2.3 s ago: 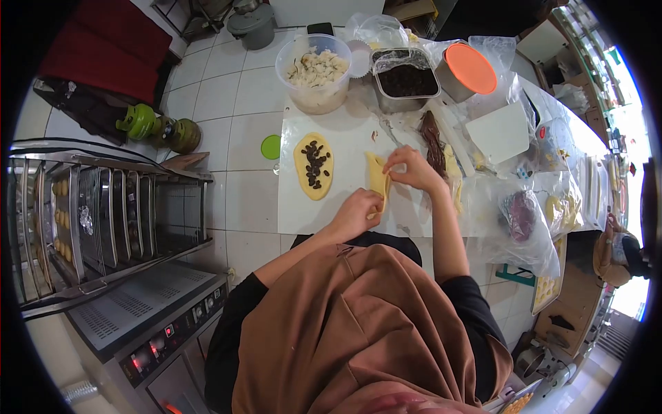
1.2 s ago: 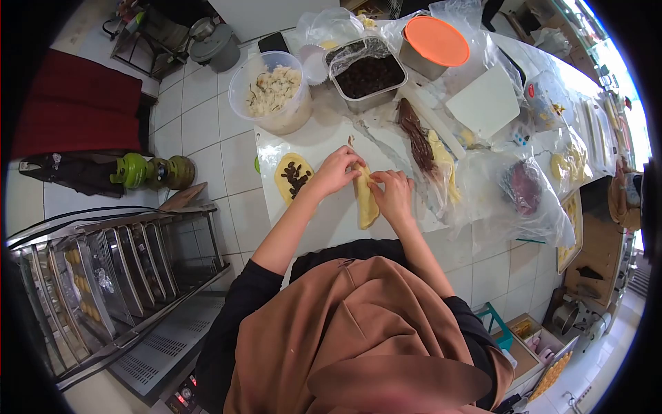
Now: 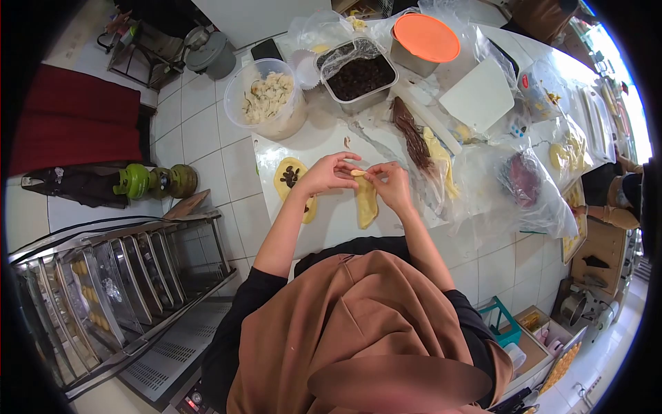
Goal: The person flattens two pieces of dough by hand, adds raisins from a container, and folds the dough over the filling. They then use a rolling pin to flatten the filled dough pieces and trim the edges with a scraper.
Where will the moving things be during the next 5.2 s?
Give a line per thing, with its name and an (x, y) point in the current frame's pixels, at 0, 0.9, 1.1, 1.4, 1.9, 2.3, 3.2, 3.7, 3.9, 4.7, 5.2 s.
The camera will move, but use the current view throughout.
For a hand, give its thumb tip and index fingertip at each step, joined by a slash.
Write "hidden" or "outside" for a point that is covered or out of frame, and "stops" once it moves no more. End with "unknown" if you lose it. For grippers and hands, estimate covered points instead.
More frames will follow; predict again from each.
left hand: (357, 178)/(359, 162) (365, 182)/(364, 174) (365, 184)/(362, 176) (367, 180)/(366, 173) (368, 194)/(371, 185) (372, 194)/(370, 186) (360, 223)/(361, 216) (358, 226)/(358, 218) (357, 225)/(357, 217) (364, 228)/(369, 211) (362, 202)/(366, 188)
right hand: (364, 177)/(367, 173) (372, 187)/(375, 182) (375, 188)/(377, 184) (374, 194)/(376, 187) (376, 199)/(379, 192) (375, 206)/(378, 198) (367, 214)/(374, 202) (367, 216)/(379, 202) (369, 217)/(383, 202) (378, 211)/(377, 193) (366, 196)/(367, 177)

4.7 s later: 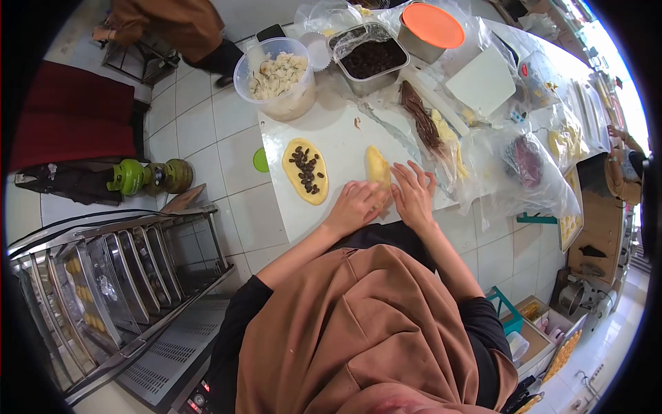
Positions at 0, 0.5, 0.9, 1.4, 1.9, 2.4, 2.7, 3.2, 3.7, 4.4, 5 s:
left hand: (378, 207)/(383, 190) (376, 181)/(379, 166) (296, 186)/(285, 174) (298, 186)/(291, 186) (321, 186)/(315, 182) (303, 151)/(295, 143) (306, 150)/(301, 142) (301, 144)/(301, 146) (293, 141)/(293, 141) (326, 194)/(317, 182) (325, 194)/(320, 186)
right hand: (392, 190)/(391, 172) (380, 174)/(380, 155) (322, 158)/(310, 148) (291, 166)/(289, 167) (320, 156)/(313, 156) (314, 152)/(314, 143) (310, 153)/(308, 145) (308, 144)/(310, 140) (315, 143)/(316, 137) (320, 171)/(323, 149) (328, 176)/(335, 145)

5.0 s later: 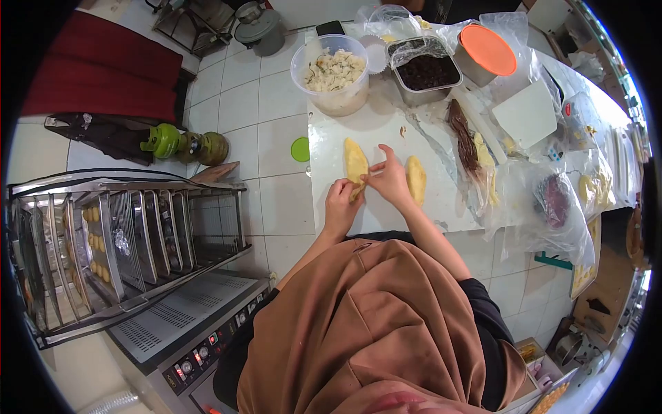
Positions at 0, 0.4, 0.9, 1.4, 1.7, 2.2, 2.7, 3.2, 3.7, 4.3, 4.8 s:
white rolling pin: (483, 128) (483, 128) (483, 128) (483, 128) (483, 128) (483, 128) (483, 128) (483, 128) (481, 119) (375, 165) (354, 142)
left hand: (360, 194)/(357, 186) (359, 196)/(356, 187) (349, 201)/(349, 195) (352, 199)/(352, 193) (357, 207)/(358, 198) (359, 212)/(365, 197) (355, 218)/(362, 202) (366, 214)/(370, 197) (373, 200)/(373, 177) (340, 184)/(326, 159) (319, 121)/(318, 123)
right hand: (366, 177)/(378, 148) (362, 177)/(376, 157) (359, 186)/(369, 169) (358, 186)/(368, 169) (366, 188)/(368, 173) (385, 193)/(369, 175) (394, 210)/(370, 197) (432, 154)/(425, 138) (486, 135)/(490, 124) (420, 175)/(413, 153) (371, 126)/(379, 123)

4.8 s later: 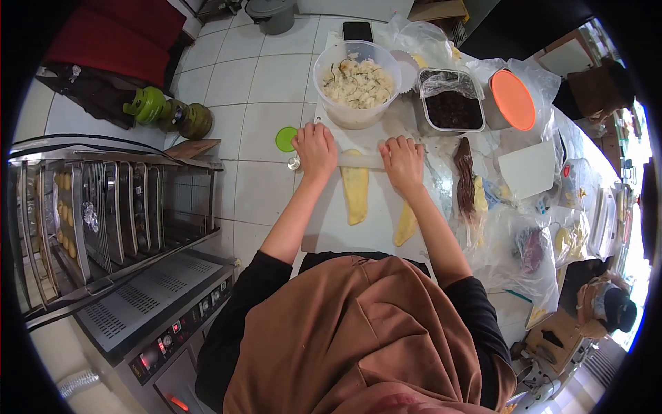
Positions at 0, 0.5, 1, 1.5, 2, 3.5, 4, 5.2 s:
white rolling pin: (360, 161) (356, 151) (356, 177) (352, 217) (352, 233) (350, 177) (350, 195) (314, 200)
left hand: (329, 132)/(326, 131) (334, 133)/(330, 144) (326, 143)/(324, 136) (339, 209)/(329, 185) (327, 237)/(333, 224) (328, 156)/(323, 165) (333, 161)/(322, 142) (285, 223)/(277, 215)
right hand: (382, 149)/(389, 147) (374, 150)/(386, 155) (368, 142)/(380, 137) (364, 216)/(372, 190) (382, 241)/(370, 228) (368, 169)/(378, 175) (362, 170)/(377, 153) (407, 209)/(417, 192)

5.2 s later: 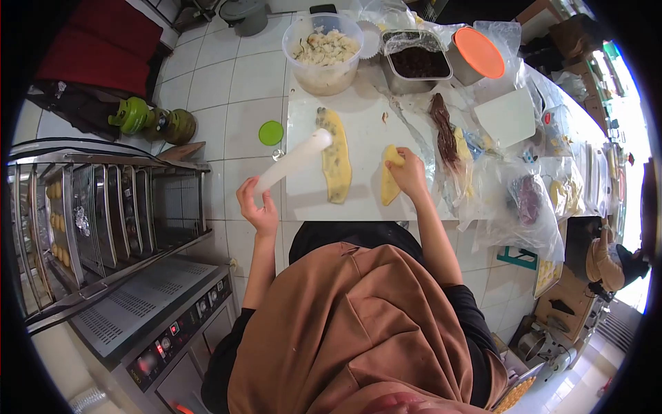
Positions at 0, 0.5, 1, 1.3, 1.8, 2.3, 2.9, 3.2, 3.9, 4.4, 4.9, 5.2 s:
white rolling pin: (293, 161) (306, 151) (387, 160) (390, 136) (385, 128) (390, 159) (387, 200) (383, 215) (393, 131) (393, 124) (386, 182) (387, 200)
left hand: (266, 188)/(257, 178) (280, 176)/(271, 165) (366, 163)/(373, 145) (374, 117)/(367, 105) (374, 107)/(364, 118) (374, 130)/(370, 128) (371, 200)/(377, 176) (354, 219)/(374, 214) (377, 94)/(373, 94) (375, 96)/(367, 108) (373, 148)/(365, 158) (375, 165)/(367, 171)
right hand: (389, 164)/(397, 147) (382, 155)/(387, 136) (403, 170)/(407, 148) (409, 122)/(415, 116) (401, 119)/(406, 130) (405, 136)/(414, 139) (400, 208)/(407, 184) (410, 224)/(397, 214) (419, 106)/(426, 104) (413, 105)/(416, 117) (405, 158)/(410, 171) (406, 176)/(413, 181)

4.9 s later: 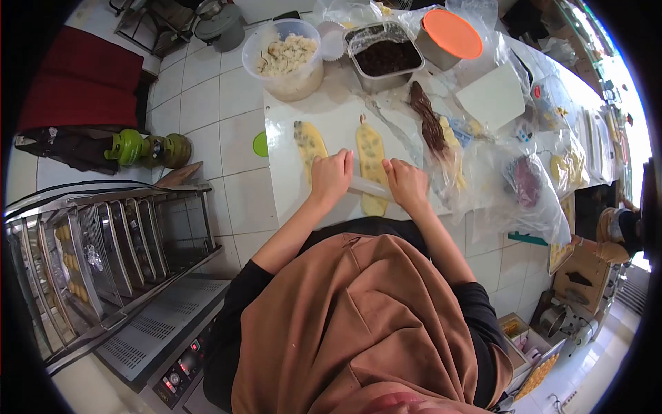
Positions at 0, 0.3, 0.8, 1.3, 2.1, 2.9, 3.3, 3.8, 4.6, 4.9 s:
white rolling pin: (370, 187) (374, 202) (367, 220) (374, 180) (379, 134) (380, 130) (421, 139) (450, 114) stops
white plastic dough scraper: (492, 98) (492, 98) (492, 98) (492, 98) (492, 98) (492, 98) (492, 98) (492, 95) (504, 167) (401, 214)
left hand: (352, 155)/(346, 166) (358, 171)/(351, 178) (351, 224)/(355, 208) (361, 171)/(354, 145) (367, 100)/(357, 88) (374, 155)/(368, 132) (389, 172)/(381, 142) (395, 204)/(391, 173) (360, 206)/(353, 172) (370, 218)/(369, 177)
right hand: (386, 159)/(395, 171) (389, 178)/(399, 181) (383, 233)/(386, 213) (392, 178)/(402, 156) (393, 115)/(409, 104) (389, 137)/(393, 129) (436, 152)/(436, 151) (479, 112)/(498, 109) (522, 175)/(530, 168) (407, 202)/(422, 187)

